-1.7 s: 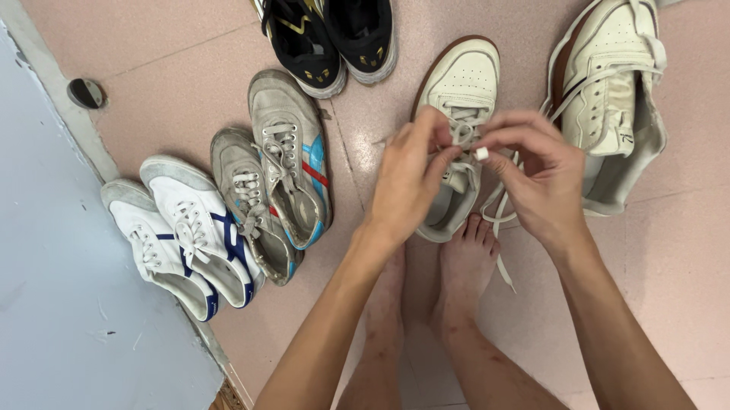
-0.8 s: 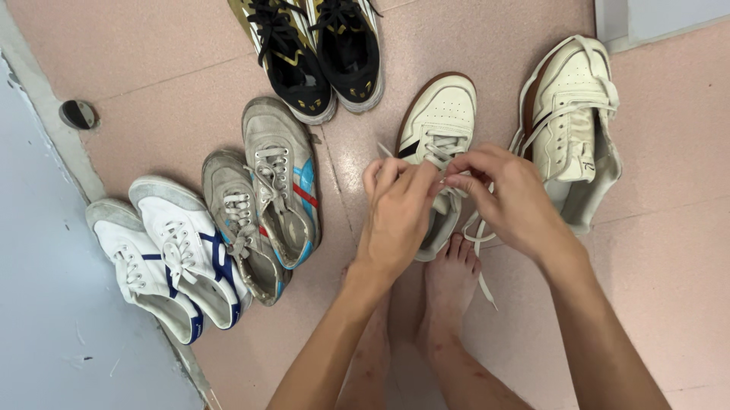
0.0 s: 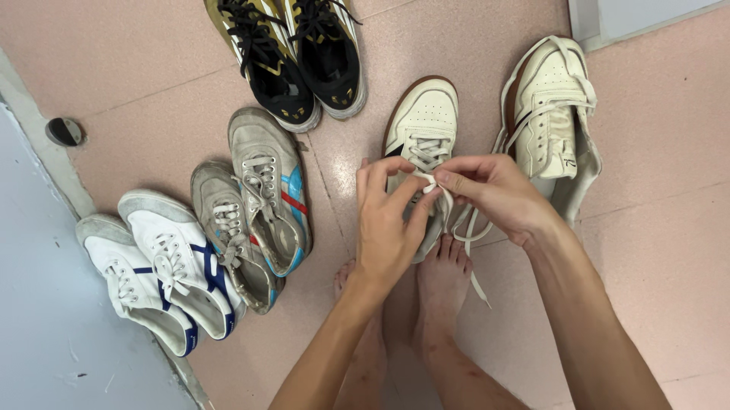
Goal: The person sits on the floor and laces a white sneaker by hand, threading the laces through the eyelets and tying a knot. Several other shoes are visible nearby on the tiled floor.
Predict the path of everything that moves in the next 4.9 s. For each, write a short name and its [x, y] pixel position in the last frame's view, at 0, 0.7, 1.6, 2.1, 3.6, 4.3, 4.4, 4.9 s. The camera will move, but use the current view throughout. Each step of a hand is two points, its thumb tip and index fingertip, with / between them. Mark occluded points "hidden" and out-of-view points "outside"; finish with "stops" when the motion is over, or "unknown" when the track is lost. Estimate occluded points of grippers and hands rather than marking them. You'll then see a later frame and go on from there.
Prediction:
cream sneaker with black stripe: [422, 159] [427, 162] [389, 171] [378, 174] stops
cream sneaker with black stripe: [551, 128] [551, 128] [551, 128] [551, 128] [504, 166] [492, 170] [490, 170] [484, 167]
white shoelace: [430, 178] [372, 192] stops
white shoelace: [510, 137] [510, 137] [512, 151] [440, 135] [501, 49] [486, 66] [486, 63] [484, 73]
left hand: [435, 193]/[427, 181] [408, 221]/[390, 166] [368, 211]/[346, 157] [406, 171]/[441, 183] [453, 136]/[447, 136] [462, 160]/[445, 172] [460, 155]/[437, 155] [493, 204]/[482, 187]
right hand: [441, 176]/[432, 175] [438, 219]/[471, 164] [464, 212]/[478, 215] [440, 262]/[431, 269] [526, 199]/[523, 185] [542, 135]/[538, 127] [529, 129]/[531, 119] [511, 121]/[519, 112]

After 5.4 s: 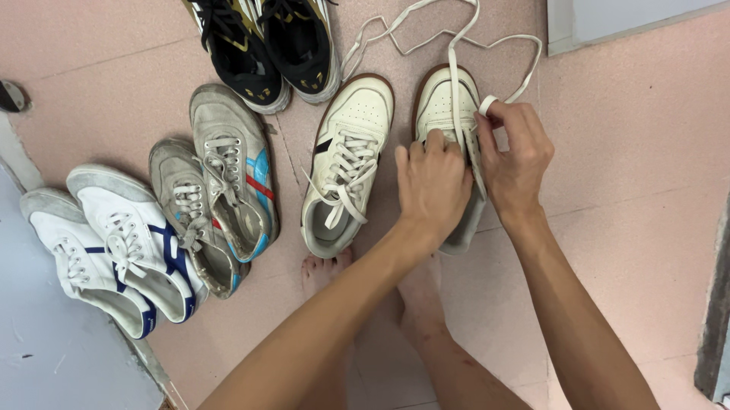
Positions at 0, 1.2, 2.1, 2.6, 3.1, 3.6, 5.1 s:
cream sneaker with black stripe: [451, 154] [453, 158] [450, 155] [446, 152] [451, 151] [447, 154] [492, 154]
white shoelace: [454, 57] [447, 52] [444, 48] [438, 46] [446, 46] [447, 46] [474, 71]
left hand: [463, 170]/[452, 160] [452, 148]/[453, 141] [465, 135]/[462, 125] [463, 132]/[461, 128] [471, 142]/[462, 145] [464, 241]/[468, 249] [420, 139]/[414, 128]
right hand: [479, 114]/[488, 107] [465, 127]/[471, 116] [483, 159]/[468, 117] [480, 162]/[472, 122] [476, 152]/[482, 136] [477, 150]/[487, 156] [463, 197]/[490, 173]

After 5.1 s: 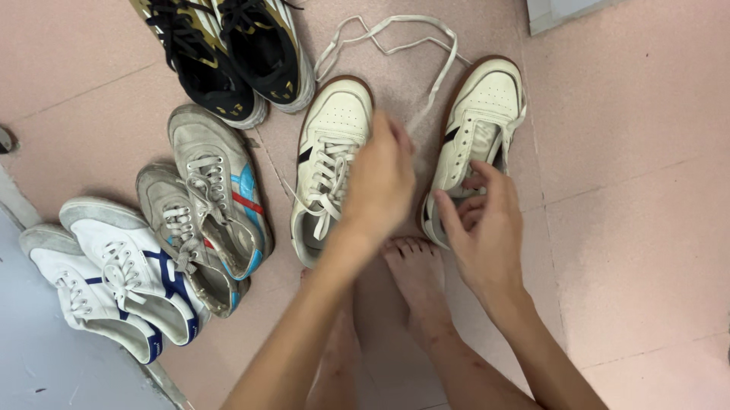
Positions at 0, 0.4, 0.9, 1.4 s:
cream sneaker with black stripe: [473, 148] [462, 154] [437, 158] [437, 158]
white shoelace: [445, 66] [439, 58] [430, 53] [429, 56]
left hand: [399, 140]/[392, 130] [426, 63]/[428, 48] [369, 81]/[389, 55] [386, 84]/[408, 86]
right hand: [448, 194]/[473, 167] [436, 161]/[438, 143] [414, 174]/[421, 151] [414, 174]/[418, 150]

